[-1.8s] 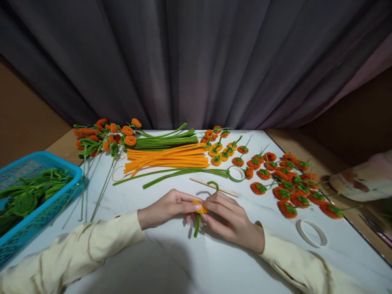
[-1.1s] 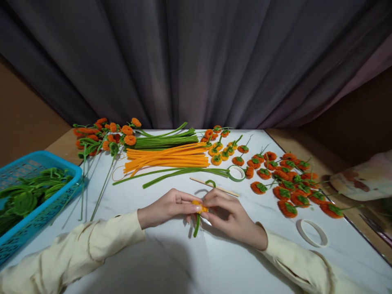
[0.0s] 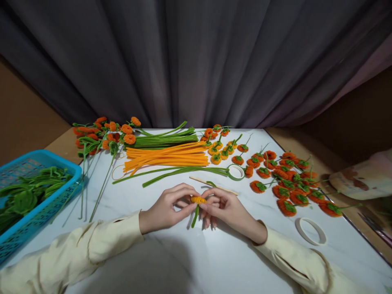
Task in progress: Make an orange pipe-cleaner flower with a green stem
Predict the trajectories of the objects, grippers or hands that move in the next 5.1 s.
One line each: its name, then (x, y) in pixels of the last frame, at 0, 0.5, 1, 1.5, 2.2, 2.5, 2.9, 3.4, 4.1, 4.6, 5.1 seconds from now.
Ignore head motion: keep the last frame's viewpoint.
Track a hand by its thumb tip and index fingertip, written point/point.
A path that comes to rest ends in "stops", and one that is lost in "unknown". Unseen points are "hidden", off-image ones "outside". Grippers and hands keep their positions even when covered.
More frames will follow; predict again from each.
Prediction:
right hand: (200, 205)/(201, 201) (200, 205)/(200, 203) (200, 206)/(200, 204) (200, 205)/(199, 205) (198, 204)/(201, 203) (199, 204)/(201, 202) (202, 207)/(199, 202) (202, 205)/(199, 202) (201, 205)/(201, 202) (200, 206)/(200, 203) (202, 213)/(197, 205)

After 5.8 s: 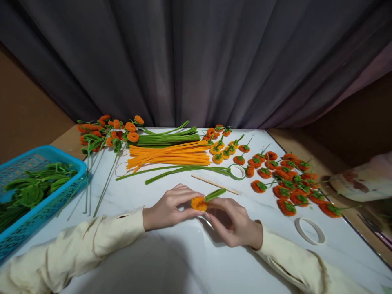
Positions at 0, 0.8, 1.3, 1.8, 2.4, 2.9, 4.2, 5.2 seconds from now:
orange pipe-cleaner flower with green stem: (200, 203) (201, 210) (199, 209) (199, 205) (196, 198) (191, 194) (184, 186) (190, 189)
left hand: (202, 216)/(206, 199) (202, 225)/(210, 201) (200, 217)/(211, 198) (202, 215)/(208, 198) (197, 187)/(200, 206) (195, 183)/(195, 193) (184, 177)/(187, 182) (189, 184)/(198, 185)
right hand: (212, 215)/(207, 204) (211, 216)/(206, 217) (207, 211)/(204, 223) (206, 207)/(205, 218) (208, 207)/(205, 201) (206, 207)/(202, 209) (214, 199)/(206, 197) (222, 211)/(223, 223)

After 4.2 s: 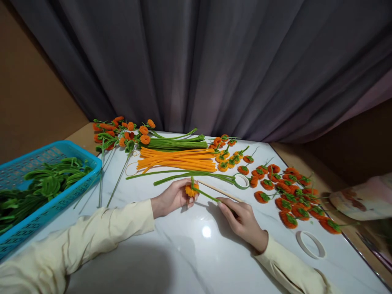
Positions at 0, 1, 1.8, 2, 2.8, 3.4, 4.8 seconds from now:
orange pipe-cleaner flower with green stem: (193, 189) (199, 193) (202, 198) (197, 186) (199, 190) (198, 192) (203, 192)
thin wooden stick: (219, 192) (219, 192) (225, 189) (248, 180) (237, 223) (218, 210) hidden
left hand: (195, 182)/(196, 186) (198, 188)/(207, 190) (199, 195)/(206, 192) (198, 186)/(198, 180) (203, 197)/(200, 188) (203, 199)/(197, 193) (203, 192)/(210, 186)
right hand: (221, 205)/(213, 202) (229, 217)/(229, 229) (228, 191)/(221, 187) (241, 183)/(237, 187) (210, 195)/(202, 185) (211, 207)/(197, 188) (223, 211)/(202, 182)

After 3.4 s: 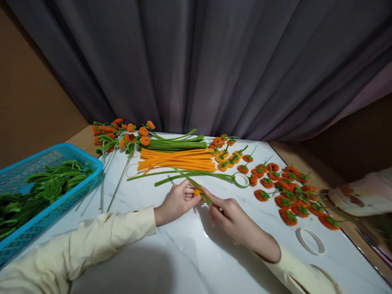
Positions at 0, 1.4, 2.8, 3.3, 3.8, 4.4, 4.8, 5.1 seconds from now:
orange pipe-cleaner flower with green stem: (198, 192) (204, 192) (203, 188) (200, 184) (203, 193) (205, 206) stops
thin wooden stick: (219, 209) hidden hidden (218, 191) hidden hidden hidden hidden
left hand: (204, 198)/(198, 193) (204, 192)/(211, 185) (204, 192)/(211, 181) (198, 183)/(202, 178) (199, 191)/(209, 189) (202, 202)/(207, 198) (201, 205)/(208, 200) (203, 205)/(208, 203)
right hand: (212, 207)/(198, 188) (224, 210)/(202, 182) (216, 200)/(202, 182) (219, 194)/(213, 186) (217, 193)/(214, 195) (220, 203)/(207, 201) (222, 212)/(207, 203) (221, 213)/(209, 203)

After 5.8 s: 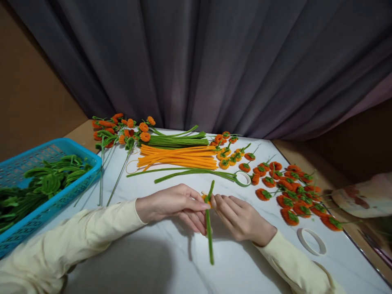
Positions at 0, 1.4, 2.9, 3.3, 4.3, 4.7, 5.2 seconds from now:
orange pipe-cleaner flower with green stem: (207, 201) (208, 206) (205, 197) (206, 199) (204, 198) (202, 185) (205, 191)
left hand: (214, 204)/(207, 215) (211, 209)/(213, 207) (206, 194)/(210, 193) (208, 196)/(211, 192) (205, 190)/(212, 193) (199, 184)/(203, 176) (205, 187)/(205, 185)
right hand: (221, 211)/(211, 203) (230, 214)/(216, 217) (216, 205)/(211, 199) (217, 204)/(209, 197) (216, 201)/(207, 189) (219, 202)/(209, 188) (214, 195)/(210, 192)

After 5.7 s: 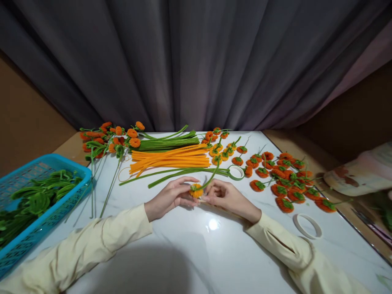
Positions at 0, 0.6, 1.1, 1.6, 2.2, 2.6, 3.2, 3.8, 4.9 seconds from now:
orange pipe-cleaner flower with green stem: (197, 191) (192, 183) (195, 190) stops
thin wooden stick: (223, 212) (215, 189) (219, 211) (221, 208) (226, 205) (223, 213) (231, 212) hidden hidden
left hand: (195, 186)/(198, 183) (193, 183)/(193, 176) (196, 190)/(195, 184) (195, 190)/(198, 186) (196, 191)/(199, 184) (197, 192)/(197, 185) (196, 188)/(196, 187) (197, 193)/(198, 179) (194, 188)/(202, 186)
right hand: (203, 198)/(208, 194) (218, 192)/(213, 195) (203, 194)/(193, 192) (205, 195)/(200, 203) (208, 191)/(202, 182) (202, 191)/(197, 188) (205, 189)/(207, 199) (206, 203)/(205, 213) (214, 204)/(194, 183)

